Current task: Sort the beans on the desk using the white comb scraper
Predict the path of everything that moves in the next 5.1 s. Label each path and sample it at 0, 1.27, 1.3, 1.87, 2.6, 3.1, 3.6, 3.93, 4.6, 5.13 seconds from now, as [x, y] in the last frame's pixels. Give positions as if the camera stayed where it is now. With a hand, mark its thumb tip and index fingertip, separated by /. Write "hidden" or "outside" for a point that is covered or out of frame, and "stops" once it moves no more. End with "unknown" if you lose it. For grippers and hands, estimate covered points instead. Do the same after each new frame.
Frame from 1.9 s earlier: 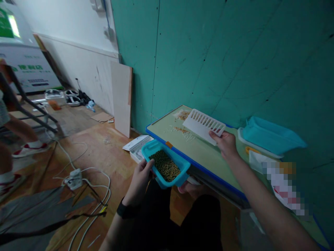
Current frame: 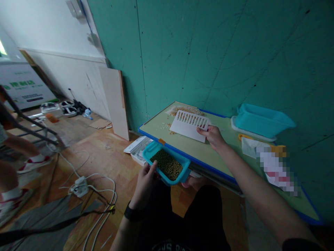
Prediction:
white slotted comb scraper: [189, 125] [186, 131] [186, 132] [187, 131] [184, 137] [191, 123] [184, 118] [183, 120] [178, 122] [175, 123]
small cluster of loose yellow beans: [171, 131] [169, 139] [170, 140] hidden hidden [172, 127] [172, 127] [172, 127] [170, 130] [169, 133]
left hand: [159, 162]/[158, 166] [157, 158]/[156, 163] [157, 158]/[156, 163] [157, 157]/[155, 162] [159, 160]/[157, 167] [161, 163]/[160, 169] [162, 165]/[160, 172] [159, 163]/[157, 169] stops
right hand: [195, 129]/[196, 129] [193, 135]/[193, 134] [193, 136]/[193, 134] [194, 136]/[195, 134] [191, 144]/[190, 138] [196, 127]/[197, 126] [187, 120]/[190, 119] [186, 121]/[189, 120] [182, 124]/[184, 121] [181, 125]/[183, 123]

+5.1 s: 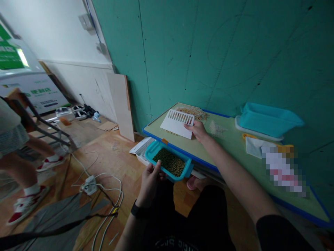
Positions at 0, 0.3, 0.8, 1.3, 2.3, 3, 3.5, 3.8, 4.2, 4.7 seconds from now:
white slotted comb scraper: [177, 123] [177, 124] [176, 126] [177, 127] [195, 141] [200, 147] [199, 144] [179, 133] [178, 132] [182, 118]
small turquoise container of beans: [169, 161] [169, 161] [168, 162] [169, 162] [170, 163] [173, 164] [167, 162] [160, 158] stops
small cluster of loose yellow beans: [171, 133] [172, 135] [172, 137] [176, 139] [169, 128] stops
left hand: [161, 161]/[159, 169] [161, 162]/[159, 169] [161, 161]/[159, 169] [160, 161]/[159, 169] [163, 160]/[162, 167] [165, 161]/[165, 167] [158, 158]/[157, 165] [151, 154]/[150, 158] [153, 153]/[152, 159] [155, 155]/[154, 161]
right hand: [182, 125]/[185, 123] [182, 126]/[184, 124] [182, 128]/[184, 126] [183, 129]/[185, 127] [201, 143]/[204, 142] [204, 151]/[207, 149] [204, 148]/[207, 146] [183, 135]/[187, 134] [184, 132]/[187, 130] [186, 121]/[189, 119]

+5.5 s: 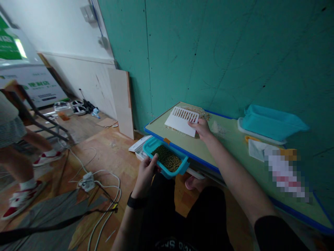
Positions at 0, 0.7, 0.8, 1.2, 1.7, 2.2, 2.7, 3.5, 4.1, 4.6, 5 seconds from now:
white slotted comb scraper: [182, 121] [179, 124] [178, 124] [179, 125] [178, 127] [178, 128] [181, 132] [173, 123] [171, 130] [156, 137] [150, 130]
small turquoise container of beans: [166, 158] [166, 157] [166, 157] [166, 158] [165, 157] [165, 158] [165, 158] [158, 157] [156, 153] [160, 159] [163, 163]
small cluster of loose yellow beans: [174, 130] [171, 133] [170, 134] [170, 135] [170, 138] hidden hidden hidden hidden [174, 125] [174, 125]
left hand: [159, 155]/[159, 159] [159, 155]/[158, 160] [159, 155]/[158, 160] [159, 155]/[158, 159] [159, 156]/[157, 161] [159, 156]/[157, 160] [158, 156]/[157, 162] [150, 154]/[151, 157] [146, 149]/[146, 153] [154, 157]/[154, 161] [158, 159]/[157, 163]
right hand: [187, 123]/[189, 121] [184, 125]/[186, 123] [184, 126]/[186, 123] [185, 127]/[187, 124] [185, 128]/[186, 126] [185, 130]/[186, 127] [187, 134]/[190, 133] [177, 126]/[180, 126] [176, 132]/[178, 132] [168, 146]/[161, 140] [160, 140]/[156, 135]

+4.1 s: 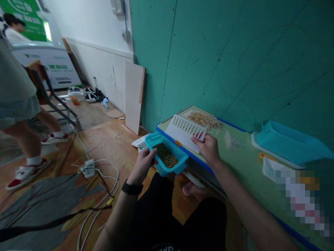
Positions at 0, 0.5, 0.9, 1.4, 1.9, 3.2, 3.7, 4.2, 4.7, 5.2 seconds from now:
white slotted comb scraper: [186, 133] [170, 138] [165, 129] [183, 138] [197, 142] [205, 131] [222, 139] [226, 130] [220, 131] [212, 126]
small turquoise container of beans: [166, 154] [170, 161] [173, 165] [174, 163] stops
left hand: [159, 148]/[156, 152] [165, 158]/[164, 161] [169, 161]/[166, 164] stops
right hand: [191, 136]/[192, 136] [181, 149]/[174, 142] [173, 142]/[169, 136] [193, 153]/[187, 146] [211, 159]/[204, 151] [210, 143]/[209, 141] [230, 156]/[227, 152] [230, 139]/[231, 139] [223, 137]/[225, 139] [216, 130]/[218, 131]

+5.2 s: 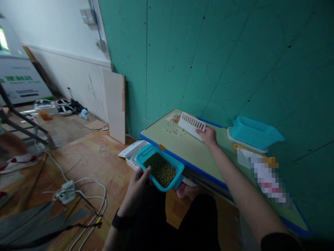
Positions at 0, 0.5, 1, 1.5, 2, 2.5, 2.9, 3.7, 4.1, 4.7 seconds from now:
white slotted comb scraper: [192, 126] [189, 123] [188, 123] [184, 126] [182, 126] [181, 126] [180, 127] [176, 129] stops
small cluster of loose yellow beans: [174, 132] [174, 132] [174, 132] [176, 133] [175, 135] [175, 135] [174, 136] [170, 139] stops
right hand: [196, 130]/[198, 130] [193, 125]/[194, 125] [192, 127]/[193, 126] [187, 129]/[189, 127] [187, 129]/[188, 128] [186, 127]/[187, 128] [184, 129]/[186, 129] [181, 130]/[183, 130] stops

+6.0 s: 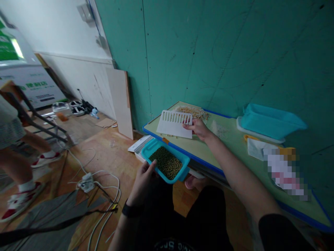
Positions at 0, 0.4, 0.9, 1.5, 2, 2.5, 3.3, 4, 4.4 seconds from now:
white slotted comb scraper: [175, 124] [174, 125] [174, 126] [179, 129] [194, 143] [203, 136] [193, 149] [190, 132] [186, 133]
small turquoise container of beans: [165, 162] [164, 160] [164, 159] [169, 162] [174, 165] [173, 164] [166, 160] stops
small cluster of loose yellow beans: [169, 136] [169, 137] [172, 139] [175, 141] [172, 134] [175, 133] [175, 133] [172, 135] [169, 137]
left hand: [157, 161]/[158, 164] [155, 159]/[155, 160] [154, 156]/[154, 158] [159, 157]/[158, 161] [166, 159]/[165, 164] [164, 159]/[164, 163] [157, 155]/[157, 160] [157, 156]/[155, 161] [156, 156]/[155, 162]
right hand: [181, 127]/[182, 124] [180, 127]/[181, 125] [181, 128]/[182, 126] [187, 131]/[187, 128] [201, 149]/[201, 147] [209, 144]/[209, 143] [200, 155]/[199, 153] [195, 136]/[197, 135] [191, 136]/[193, 135]

